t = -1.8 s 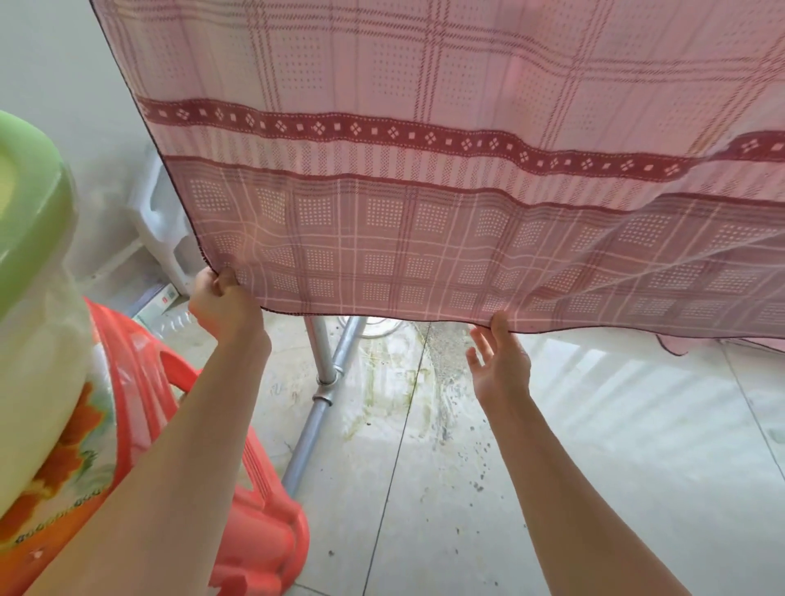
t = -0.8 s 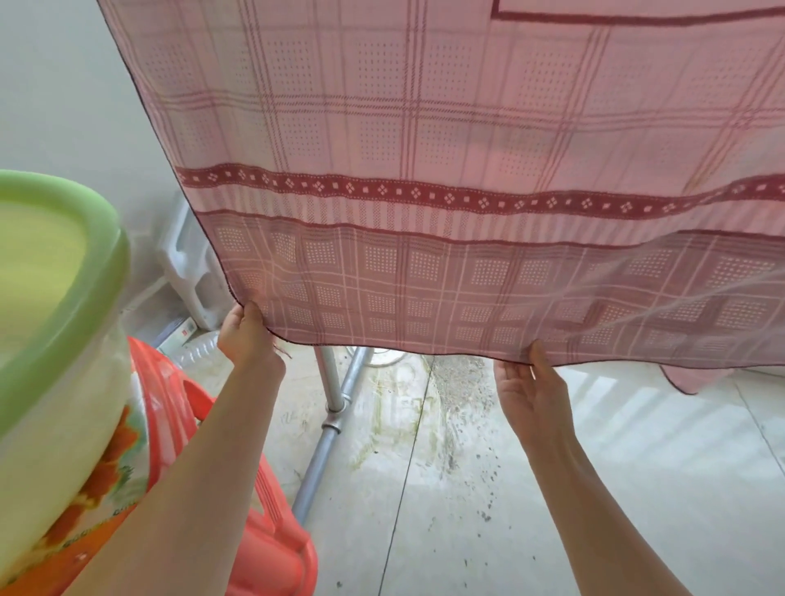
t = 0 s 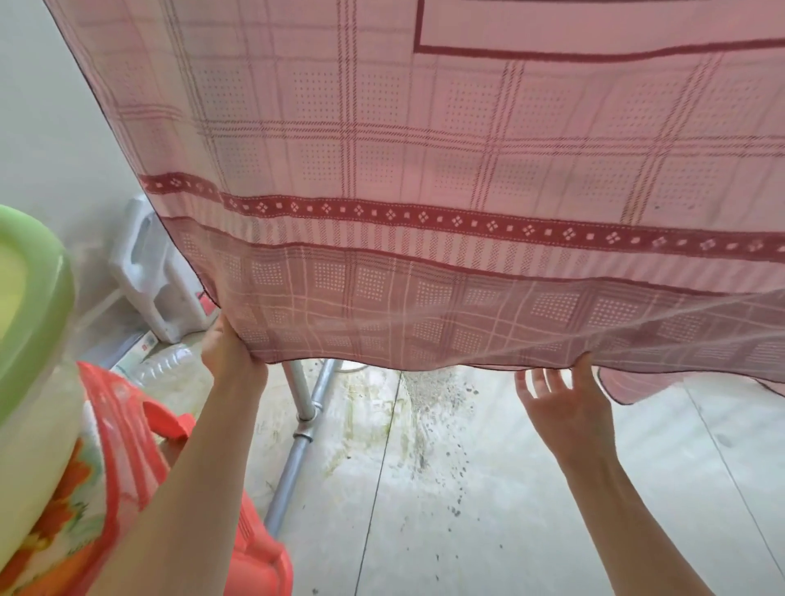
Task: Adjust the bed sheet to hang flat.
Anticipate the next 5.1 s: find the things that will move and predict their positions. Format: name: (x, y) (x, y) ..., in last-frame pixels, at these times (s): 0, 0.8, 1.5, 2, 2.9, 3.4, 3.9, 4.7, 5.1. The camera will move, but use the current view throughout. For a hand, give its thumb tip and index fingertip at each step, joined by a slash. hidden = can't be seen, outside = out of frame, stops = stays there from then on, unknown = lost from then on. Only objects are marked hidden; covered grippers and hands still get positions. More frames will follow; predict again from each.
pink patterned bed sheet: (454, 178) (442, 175) (448, 175) (448, 165) (497, 157) (669, 186) (779, 241) outside (782, 251)
left hand: (242, 307)/(237, 312) (240, 315)/(244, 308) (232, 309)/(245, 295) (223, 314)/(239, 298) (308, 375)/(323, 387) (581, 378)/(578, 369) (575, 366)/(579, 358) (553, 348)/(552, 341) (552, 347)/(552, 338)
right hand: (571, 345)/(570, 342) (613, 336)/(600, 327) (619, 349)/(625, 335) (628, 353)/(638, 341) (597, 376)/(594, 375) (628, 409)/(620, 393) outside outside outside

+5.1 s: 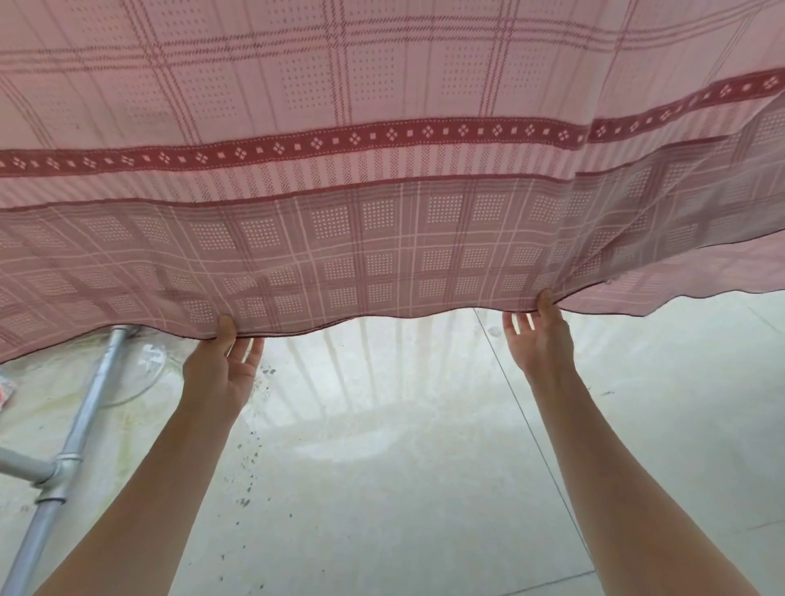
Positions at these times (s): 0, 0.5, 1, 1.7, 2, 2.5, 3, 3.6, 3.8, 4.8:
pink patterned bed sheet: (392, 160) (392, 144) (385, 129) (379, 153) (346, 143) (344, 141) (507, 146) (551, 128) (549, 115) (532, 130)
left hand: (233, 315)/(228, 306) (242, 322)/(236, 313) (233, 330)/(234, 322) (228, 330)/(230, 324) (238, 323)/(256, 309) (368, 370)/(373, 371) (416, 354)/(424, 347) (397, 307)/(398, 296) (397, 305)/(398, 292) (406, 299)/(412, 288)
right hand: (536, 288)/(532, 283) (535, 297)/(524, 289) (473, 278)/(445, 278) (436, 309)/(426, 301) (424, 327)/(421, 325) (431, 357)/(426, 359) (549, 336)/(532, 340) (688, 240)/(697, 231) (682, 248)/(691, 240) (611, 255)/(576, 251)

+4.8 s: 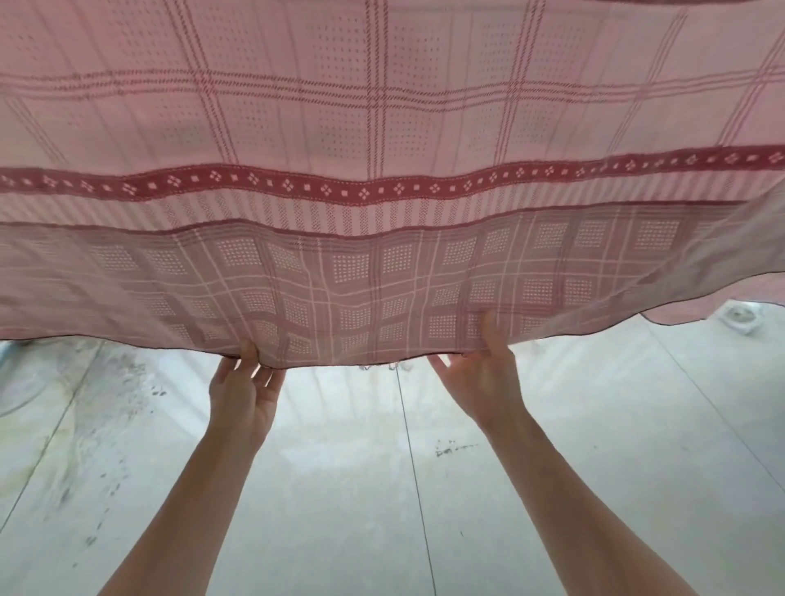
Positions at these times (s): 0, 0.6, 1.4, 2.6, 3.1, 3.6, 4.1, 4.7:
pink patterned bed sheet: (392, 172) (402, 186) (412, 191) (429, 187) (436, 187) (430, 198) (420, 184) (467, 164)
left hand: (255, 341)/(255, 331) (259, 339)/(262, 328) (262, 328)/(265, 311) (336, 325)/(338, 316) (337, 323)/(342, 314) (363, 337)/(367, 322) (321, 309)/(321, 312) (328, 310)/(330, 310)
right hand: (474, 310)/(448, 300) (515, 314)/(509, 304) (584, 332)/(534, 307) (565, 314)/(560, 319) (555, 321)/(530, 318) (550, 327)/(537, 328) (569, 325)/(562, 326) (650, 254)/(649, 253)

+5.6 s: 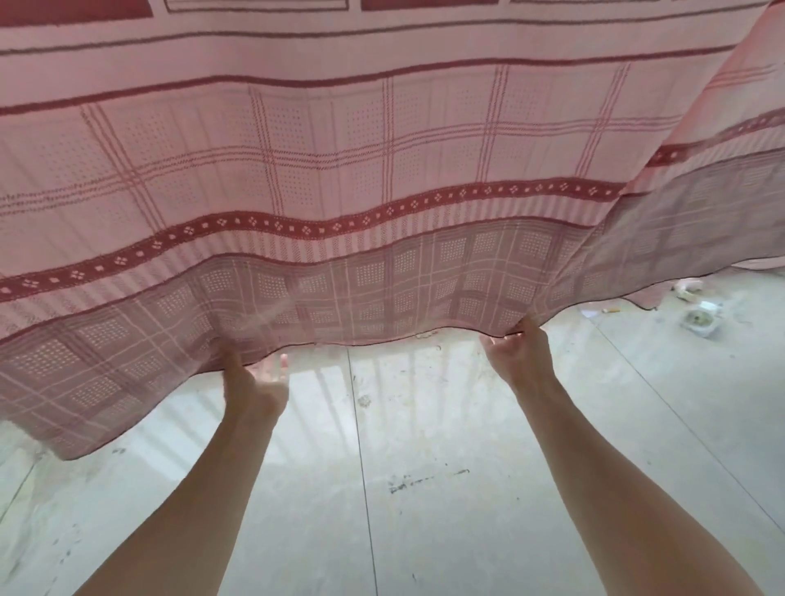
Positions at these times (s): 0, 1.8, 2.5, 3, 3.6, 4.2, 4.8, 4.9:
pink patterned bed sheet: (368, 172) (552, 211) (561, 215) (613, 191) (637, 143) (650, 130) (735, 150) (734, 153)
left hand: (231, 332)/(258, 336) (474, 332)/(472, 331) (487, 327)/(486, 327) (647, 325)/(613, 317) (671, 331)/(671, 325) (605, 299)/(598, 294) (632, 302)/(635, 295) (632, 304)/(633, 296)
right hand: (489, 312)/(496, 310) (672, 291)/(671, 285) (702, 322)/(704, 319) (688, 321)/(684, 315) (723, 310)/(708, 302) outside outside outside

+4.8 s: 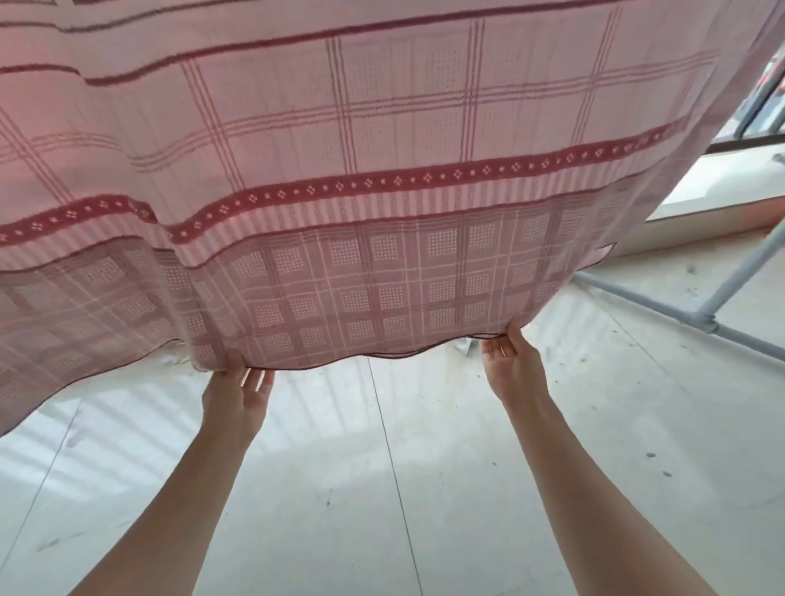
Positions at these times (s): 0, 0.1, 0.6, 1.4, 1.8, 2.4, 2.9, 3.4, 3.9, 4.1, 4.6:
pink patterned bed sheet: (337, 178) (336, 180) (363, 181) (382, 179) (383, 171) (430, 171) (434, 173) (475, 188) (471, 182) (480, 183) hidden
left hand: (242, 347)/(242, 340) (242, 349)/(240, 340) (247, 338)/(248, 330) (349, 338)/(350, 330) (438, 350)/(439, 338) (482, 360)/(484, 356) (423, 341)/(426, 336) (477, 339)/(479, 337) (478, 340)/(486, 331) (469, 337)/(484, 342) (620, 214)/(579, 163)
right hand: (504, 319)/(496, 314) (505, 323)/(499, 318) (490, 319)/(488, 312) (533, 322)/(533, 314) (509, 341)/(510, 329) (521, 346)/(531, 319) (647, 303)/(645, 297) (697, 324)/(708, 309) (706, 322)/(699, 311) (695, 342)/(681, 333) outside

